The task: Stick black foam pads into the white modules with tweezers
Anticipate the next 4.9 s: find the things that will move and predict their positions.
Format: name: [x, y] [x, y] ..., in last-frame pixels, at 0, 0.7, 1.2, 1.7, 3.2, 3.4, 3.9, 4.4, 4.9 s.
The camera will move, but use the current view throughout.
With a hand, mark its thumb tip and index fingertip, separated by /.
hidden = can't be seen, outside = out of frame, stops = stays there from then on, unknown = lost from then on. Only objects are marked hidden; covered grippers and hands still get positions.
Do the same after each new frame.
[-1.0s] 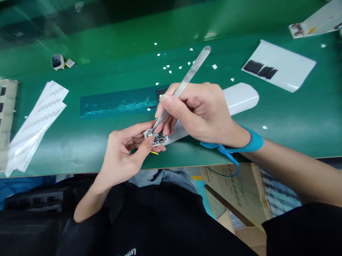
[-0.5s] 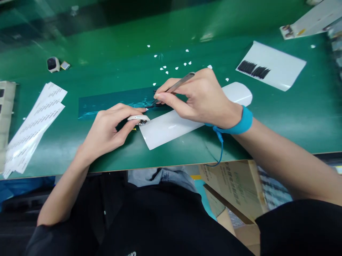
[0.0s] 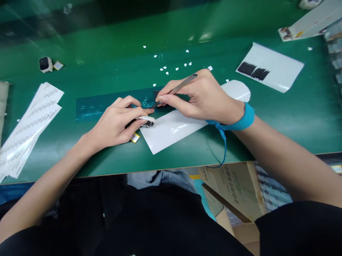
metal tweezers: [174, 90] [184, 86] [189, 103] [170, 128] [176, 119] [180, 102] [243, 49] [219, 99] [199, 125]
white module with battery: [146, 122] [148, 123] [126, 88] [131, 98] [111, 56] [99, 51] [64, 58] stops
blank white backing sheet: [196, 116] [196, 116] [196, 116] [196, 116] [196, 116] [196, 116] [202, 140] outside outside
thin black foam pad: hidden [147, 92] [140, 74] [133, 106] hidden hidden hidden hidden hidden
left hand: [146, 121]/[152, 117] [145, 123]/[154, 118] [122, 84]/[127, 83] [131, 99]/[122, 103] [118, 67]/[106, 54] [112, 60]/[104, 47] [163, 151]/[176, 149] [132, 40]/[134, 35] [48, 123]/[44, 115]
right hand: [157, 98]/[167, 112] [161, 96]/[154, 96] [169, 97]/[151, 90] [152, 119]/[146, 117] [156, 113]/[141, 107] [161, 97]/[149, 91] [218, 46]/[206, 14] unknown

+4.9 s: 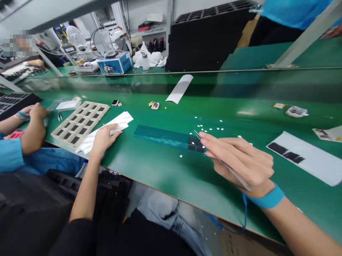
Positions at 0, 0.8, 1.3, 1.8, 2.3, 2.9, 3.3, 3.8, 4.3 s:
metal tweezers: [222, 161] [242, 133] [231, 130] [222, 132] [217, 135] [209, 138] [203, 141] [208, 146] [211, 146]
white module with battery: [296, 112] [296, 112] [296, 112] [296, 112] [257, 120] [213, 130] [182, 136] [182, 138] [181, 141]
printed white sticker sheet: [104, 132] [104, 131] [162, 160] stops
left hand: [118, 130]/[118, 125] [118, 122]/[113, 119] [185, 181]/[191, 162] [194, 165]/[196, 154] [189, 153]/[188, 149] [181, 131]/[186, 128] [192, 139]/[197, 140] [191, 141]/[195, 141] [188, 145]/[190, 145]
right hand: [207, 145]/[206, 137] [226, 128]/[218, 119] [222, 126]/[213, 117] [213, 124]/[206, 126] [263, 99]/[278, 95] unknown

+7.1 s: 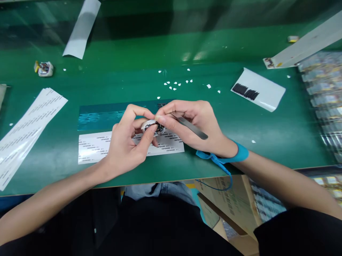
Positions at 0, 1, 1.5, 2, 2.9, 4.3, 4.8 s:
metal tweezers: [183, 122] [225, 91] [211, 98] [204, 101] [203, 92] [202, 83] [199, 84]
white module with battery: [152, 127] [166, 142] [165, 140] [165, 138] [165, 138] [162, 120] [162, 121]
small white square sticker: hidden hidden hidden hidden [182, 119] [159, 119] [158, 121]
left hand: [157, 127]/[150, 120] [167, 142]/[172, 141] [164, 138]/[168, 139] [166, 136]/[170, 137] [164, 136]/[170, 137] [165, 129]/[165, 110] [168, 130]/[167, 113]
right hand: [155, 122]/[156, 125] [201, 82]/[185, 104] [181, 117]/[187, 118] [182, 120]/[186, 118] [180, 105]/[186, 112] [163, 96]/[175, 117] [165, 101]/[171, 115]

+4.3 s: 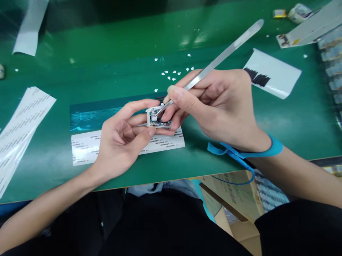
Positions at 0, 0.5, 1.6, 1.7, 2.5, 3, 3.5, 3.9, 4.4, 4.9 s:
metal tweezers: [208, 69] [203, 71] [221, 51] [192, 69] [209, 62] [212, 113] [183, 145] [185, 144] [201, 134] [197, 128]
white module with battery: [159, 117] [159, 118] [157, 113] [157, 116] [164, 121] [135, 93] [129, 98] [133, 104] [137, 101] [127, 79]
thin black foam pad: hidden hidden hidden hidden [170, 63] [157, 79] [139, 112] [140, 116] hidden hidden
left hand: [164, 128]/[162, 105] [167, 129]/[165, 109] [154, 108]/[153, 108] [156, 110]/[155, 114] [165, 121]/[165, 129] [131, 95]/[135, 93] [137, 102]/[119, 109] [140, 108]/[122, 115] [147, 104]/[132, 107] [130, 81]/[116, 77]
right hand: [158, 89]/[174, 114] [161, 96]/[169, 112] [176, 74]/[174, 92] [167, 83]/[171, 96] [181, 66]/[170, 69] [173, 102]/[159, 100] [153, 129]/[146, 131] [158, 133]/[149, 135] [162, 125]/[151, 121] [162, 122]/[153, 116]

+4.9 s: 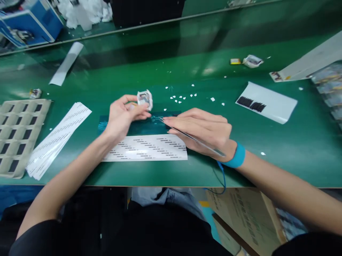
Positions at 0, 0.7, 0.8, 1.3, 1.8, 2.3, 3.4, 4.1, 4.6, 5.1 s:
metal tweezers: [192, 137] [195, 92] [195, 86] [197, 60] [169, 115] [177, 123] [177, 124] [231, 66] [177, 121] [182, 126]
white module with battery: [145, 100] [97, 75] stops
white module with battery: [253, 61] [213, 65] [208, 66] [188, 68] [150, 120] [151, 127] [148, 132] stops
left hand: [146, 102]/[136, 98] [128, 98]/[129, 96] [130, 101]/[131, 98] [141, 112]/[145, 102] [156, 122]/[154, 121] [162, 121]/[159, 126] [160, 125]/[159, 126] [158, 128]/[160, 126] [155, 128]/[155, 126] [157, 128]/[155, 126]
right hand: [167, 132]/[161, 126] [206, 59]/[210, 60] [222, 43]/[229, 32] [184, 71]/[188, 70] [156, 129]/[151, 111] [161, 129]/[156, 120] [160, 126]/[158, 121] [219, 69]/[208, 58] [171, 121]/[161, 122] [164, 126]/[163, 128]

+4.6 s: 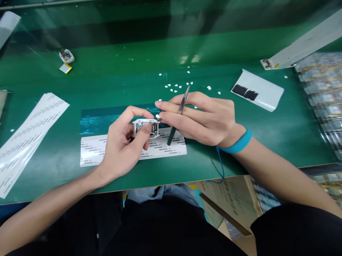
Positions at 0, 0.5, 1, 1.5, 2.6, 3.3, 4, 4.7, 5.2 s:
metal tweezers: [179, 114] [185, 120] [178, 117] [170, 128] [220, 112] [204, 109] [214, 82] [199, 92] [198, 92]
white module with battery: [146, 128] [146, 128] [146, 128] [149, 131] [165, 141] [163, 141] [163, 135] [163, 131] [162, 132]
small white square sticker: hidden hidden hidden hidden hidden hidden [181, 121] [160, 132] [158, 132]
left hand: [152, 124]/[153, 122] [155, 124]/[152, 122] [152, 124]/[151, 121] [154, 130]/[148, 128] [166, 140]/[168, 140] [166, 141]/[167, 139] [165, 134]/[168, 131] [165, 141]/[173, 123] [165, 141]/[174, 124]
right hand: [171, 115]/[160, 116] [164, 121]/[163, 124] [169, 114]/[155, 117] [170, 122]/[155, 122] [196, 111]/[187, 127] [182, 127]/[187, 129] [190, 92]/[191, 103] [162, 118]/[174, 121] [162, 117]/[174, 123]

